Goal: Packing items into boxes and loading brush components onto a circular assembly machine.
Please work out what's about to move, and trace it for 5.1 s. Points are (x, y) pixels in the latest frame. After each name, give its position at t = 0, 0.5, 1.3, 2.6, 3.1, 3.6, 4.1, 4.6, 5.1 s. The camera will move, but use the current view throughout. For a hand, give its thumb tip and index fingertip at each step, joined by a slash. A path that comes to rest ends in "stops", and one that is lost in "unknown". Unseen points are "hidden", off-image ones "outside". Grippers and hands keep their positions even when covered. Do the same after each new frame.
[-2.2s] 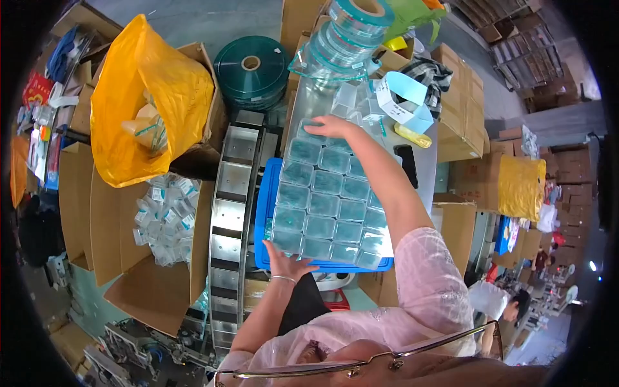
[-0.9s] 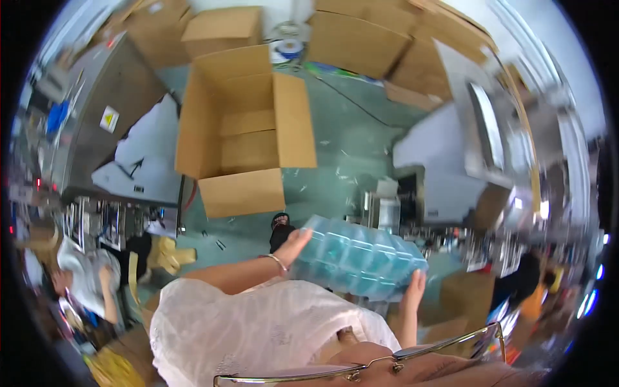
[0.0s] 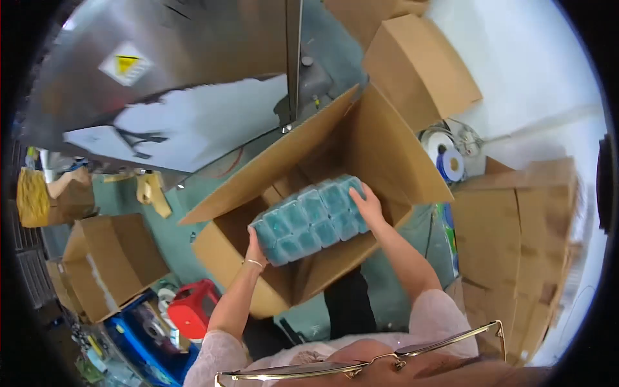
block of clear cases with teal contents: (309, 220) (303, 181) (298, 189) stops
small clear case with teal contents: hidden hidden hidden hidden (124, 371) (124, 371) (124, 371) (126, 380) outside
left hand: (247, 227)/(271, 225) (270, 187)/(282, 190) (272, 198)/(265, 204) (228, 375)/(224, 371) outside (149, 375)/(146, 362) (143, 383)/(138, 372) (131, 379)/(130, 381) outside
right hand: (353, 190)/(357, 183) (329, 155)/(336, 147) (339, 253)/(331, 235) (288, 303)/(289, 294) (116, 220)/(115, 212) (111, 345)/(118, 341) (122, 364)/(112, 357) (129, 375)/(119, 368) outside/(113, 382)

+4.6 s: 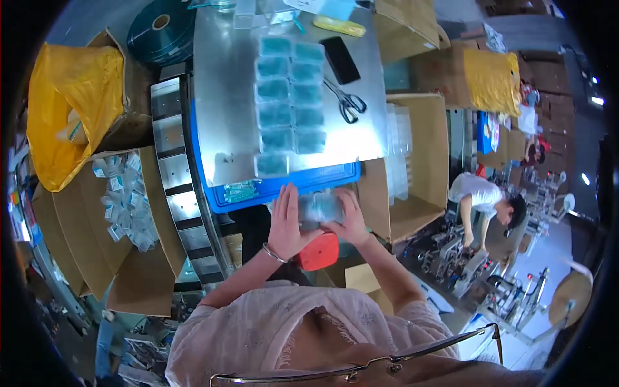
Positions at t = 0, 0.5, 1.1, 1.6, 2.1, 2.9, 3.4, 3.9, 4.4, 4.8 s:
block of clear cases with teal contents: (290, 102) (290, 102) (290, 102) (290, 102) (290, 102) (290, 102) (290, 102) (290, 108) (284, 117) (322, 153)
small clear case with teal contents: (319, 208) (373, 307) (371, 336) (365, 334) (356, 332) (320, 170) (310, 165) (310, 171) (300, 175) (300, 215)
left hand: (320, 226)/(296, 190) (364, 312)/(365, 287) (360, 348)/(377, 326) (351, 335)/(361, 319) (358, 331)/(366, 318) (264, 179)/(238, 167) (270, 178)/(272, 176) (278, 174)/(302, 166) (262, 174)/(285, 160) (258, 195)/(276, 186)
right hand: (326, 219)/(339, 190) (367, 312)/(386, 287) (366, 327)/(378, 317) (366, 337)/(381, 313) (346, 337)/(355, 313) (320, 178)/(333, 159) (336, 160)/(350, 130) (271, 50)/(280, 47) (267, 60)/(274, 56) (356, 100)/(356, 95)

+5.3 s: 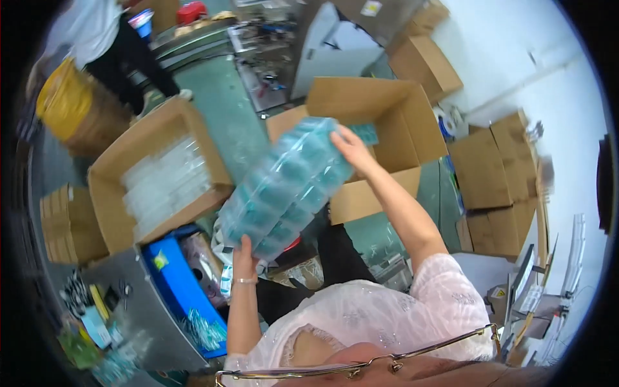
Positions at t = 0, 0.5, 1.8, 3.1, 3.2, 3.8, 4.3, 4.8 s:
block of clear cases with teal contents: (286, 189) (370, 163) (354, 163) (376, 176) stops
large open cardboard box: (368, 140) (368, 140) (368, 140) (381, 157) (382, 158) (372, 171) stops
left hand: (244, 234)/(248, 227) (344, 161)/(343, 173) (336, 157)/(333, 164) (324, 180)/(313, 166) (324, 181)/(312, 169) (322, 187)/(314, 188) (360, 172)/(364, 161) (373, 164)/(377, 153)
right hand: (333, 135)/(331, 126) (395, 150)/(393, 153) (366, 184)/(366, 176) (391, 217)/(392, 208) (389, 219)/(391, 210) (374, 243)/(377, 238) (388, 176)/(391, 172) (383, 160)/(388, 154)

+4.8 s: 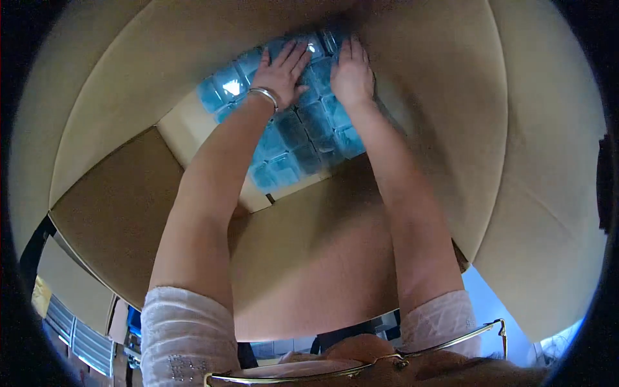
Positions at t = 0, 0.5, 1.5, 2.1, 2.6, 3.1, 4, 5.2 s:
small clear case with teal contents: (338, 41) (326, 32) hidden hidden hidden hidden hidden hidden
right hand: (336, 62)/(348, 39) (330, 42)/(336, 31) outside unknown

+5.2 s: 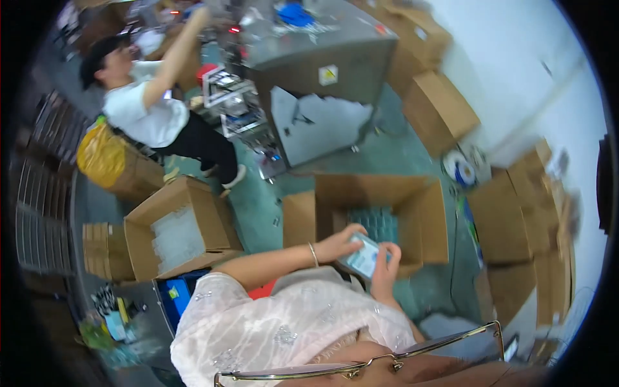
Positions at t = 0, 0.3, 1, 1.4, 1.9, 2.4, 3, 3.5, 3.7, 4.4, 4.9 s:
small clear case with teal contents: (364, 255) (364, 253) (353, 243) (352, 239) (379, 233) (396, 210) (394, 210) (394, 207) hidden hidden hidden
left hand: (363, 245)/(366, 235) (364, 241)/(365, 226) (343, 213)/(355, 218) (344, 210)/(351, 217) (367, 231)/(366, 232) (390, 218)/(395, 204) (393, 220)/(391, 203) (351, 246)/(350, 231) (338, 269)/(338, 255) (279, 267)/(271, 264) (352, 281)/(354, 273)
right hand: (383, 249)/(385, 244) (384, 243)/(384, 240) (367, 233)/(372, 227) (371, 230)/(372, 224) (390, 249)/(400, 234) (397, 272)/(397, 271) (400, 273)/(400, 272) (398, 272)/(399, 270) (400, 267)/(403, 262) (373, 303)/(374, 300) outside/(384, 382)

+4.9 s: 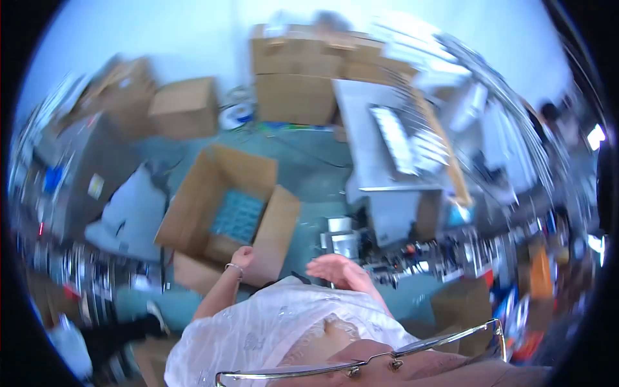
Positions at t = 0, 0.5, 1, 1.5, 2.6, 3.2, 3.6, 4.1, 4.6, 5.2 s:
rod of white brush components: hidden (401, 141) (400, 150) (388, 158) (397, 175) (449, 288) (534, 256) (544, 210) (533, 173) (531, 169)
left hand: (256, 254)/(253, 249) (345, 150)/(348, 143) (387, 116)/(391, 116) (390, 117)/(387, 121) (394, 138)/(397, 141) (455, 240)/(457, 240) (532, 204)/(546, 201) (521, 248)/(536, 241) (410, 196)/(421, 196) (383, 173)/(387, 173)
right hand: (349, 264)/(321, 260) (408, 239)/(408, 234) (421, 194)/(424, 198) (413, 214)/(416, 213) (415, 244)/(417, 241) (456, 347)/(449, 342) (531, 312)/(529, 306) (558, 255)/(557, 250) (555, 218)/(551, 217) (559, 218)/(548, 216)

